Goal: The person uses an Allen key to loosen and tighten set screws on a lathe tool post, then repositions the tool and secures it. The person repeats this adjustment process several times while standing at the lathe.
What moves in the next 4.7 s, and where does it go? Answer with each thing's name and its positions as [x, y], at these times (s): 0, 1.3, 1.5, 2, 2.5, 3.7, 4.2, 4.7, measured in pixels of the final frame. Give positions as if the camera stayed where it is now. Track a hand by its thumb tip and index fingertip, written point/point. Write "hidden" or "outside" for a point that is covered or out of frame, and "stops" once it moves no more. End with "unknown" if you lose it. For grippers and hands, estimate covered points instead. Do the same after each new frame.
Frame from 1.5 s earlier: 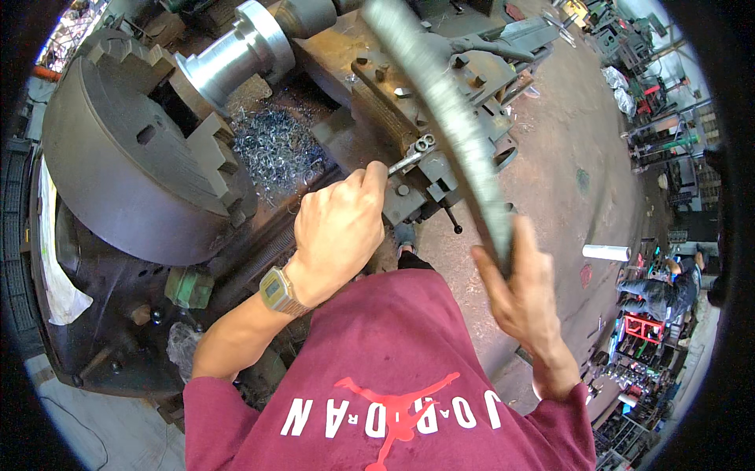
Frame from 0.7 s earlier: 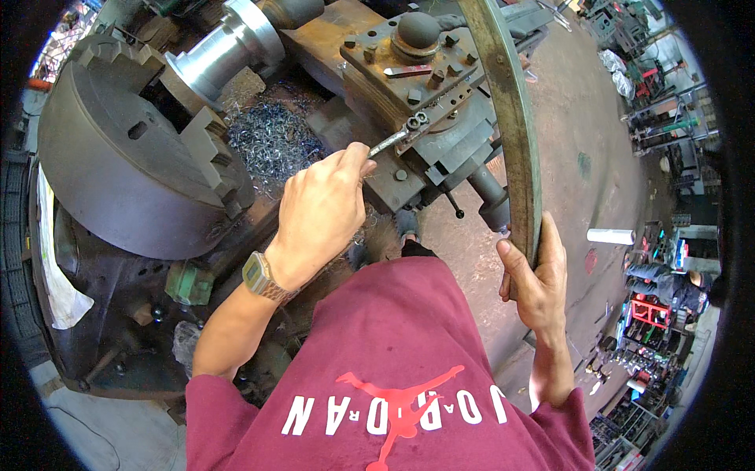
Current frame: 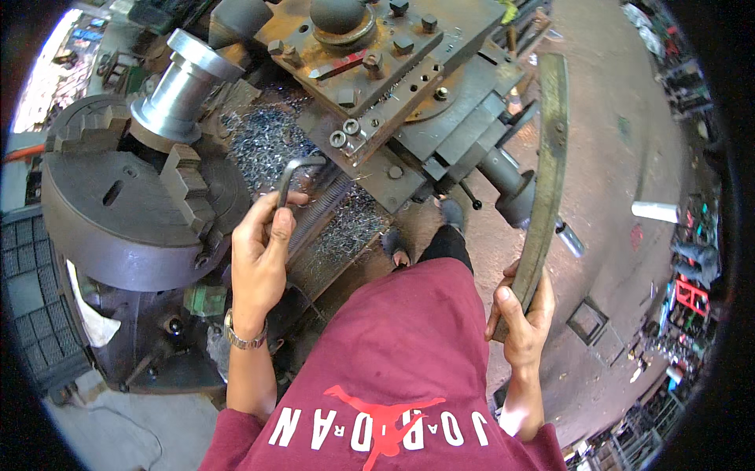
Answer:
L-shaped Allen key: [287, 179] [294, 196] [297, 179] [294, 160] [300, 141] [309, 149] [297, 165] [300, 133]
long flat steel bar: [549, 194] [564, 77] [580, 71] [581, 106] [555, 114] outside [464, 59] [554, 160]
left hand: [292, 210]/[299, 201] [291, 240]/[284, 225] [289, 225]/[281, 210] [275, 211]/[276, 194] [278, 178]/[282, 166] [286, 193]/[296, 174] [282, 199]/[287, 188] [328, 176]/[320, 164]
right hand: [501, 288]/[510, 269] [581, 161]/[572, 149] [595, 174]/[585, 159] [593, 216]/[587, 193] [570, 260]/[572, 224] [482, 153]/[499, 100] [508, 217]/[519, 184] [543, 225]/[542, 221]

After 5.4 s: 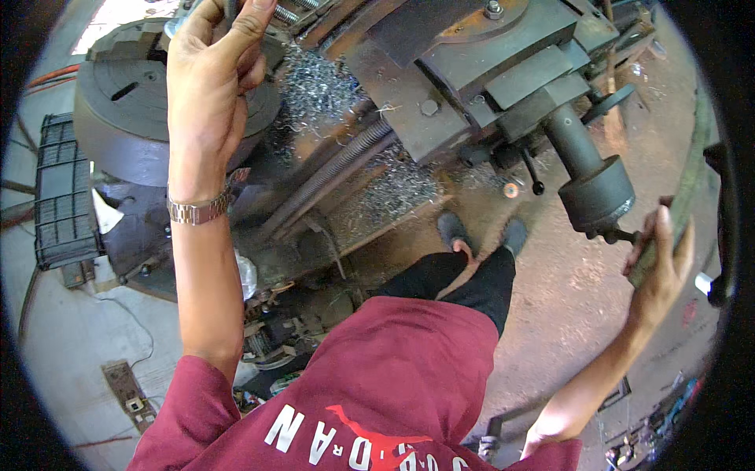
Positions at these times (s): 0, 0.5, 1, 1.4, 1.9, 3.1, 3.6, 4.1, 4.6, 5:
L-shaped Allen key: [230, 9] outside outside [201, 0] [220, 61] outside outside outside outside outside
long flat steel bar: [690, 188] [679, 166] [666, 145] [656, 130] [653, 113] [593, 43] [582, 53] [622, 43] [622, 43] hidden
left hand: [258, 2]/[260, 5] outside outside [182, 56]/[188, 54] [197, 104]/[217, 130] outside outside outside outside outside

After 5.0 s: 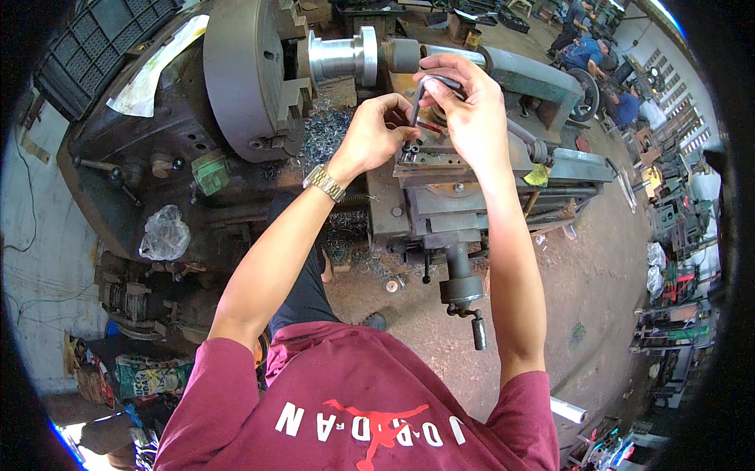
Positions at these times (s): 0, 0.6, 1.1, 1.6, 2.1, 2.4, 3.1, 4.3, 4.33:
L-shaped Allen key: [418, 100] [423, 112] [414, 106] [424, 99] [426, 103] [429, 104] [410, 108] [424, 121] [426, 122]
left hand: [414, 134]/[410, 124] [428, 138]/[416, 132] [412, 127]/[422, 129] [430, 132]/[432, 130] [423, 140]/[417, 132] [427, 137]/[425, 132] [420, 132]/[409, 128] [427, 135]/[415, 132] [426, 134]/[415, 130]
right hand: [426, 80]/[421, 66] [410, 81]/[402, 79] [402, 84]/[408, 67] [446, 71]/[430, 62] [457, 59]/[424, 72] [432, 55]/[409, 73] [392, 58]/[411, 82] [408, 78]/[418, 89] [413, 76]/[420, 83]

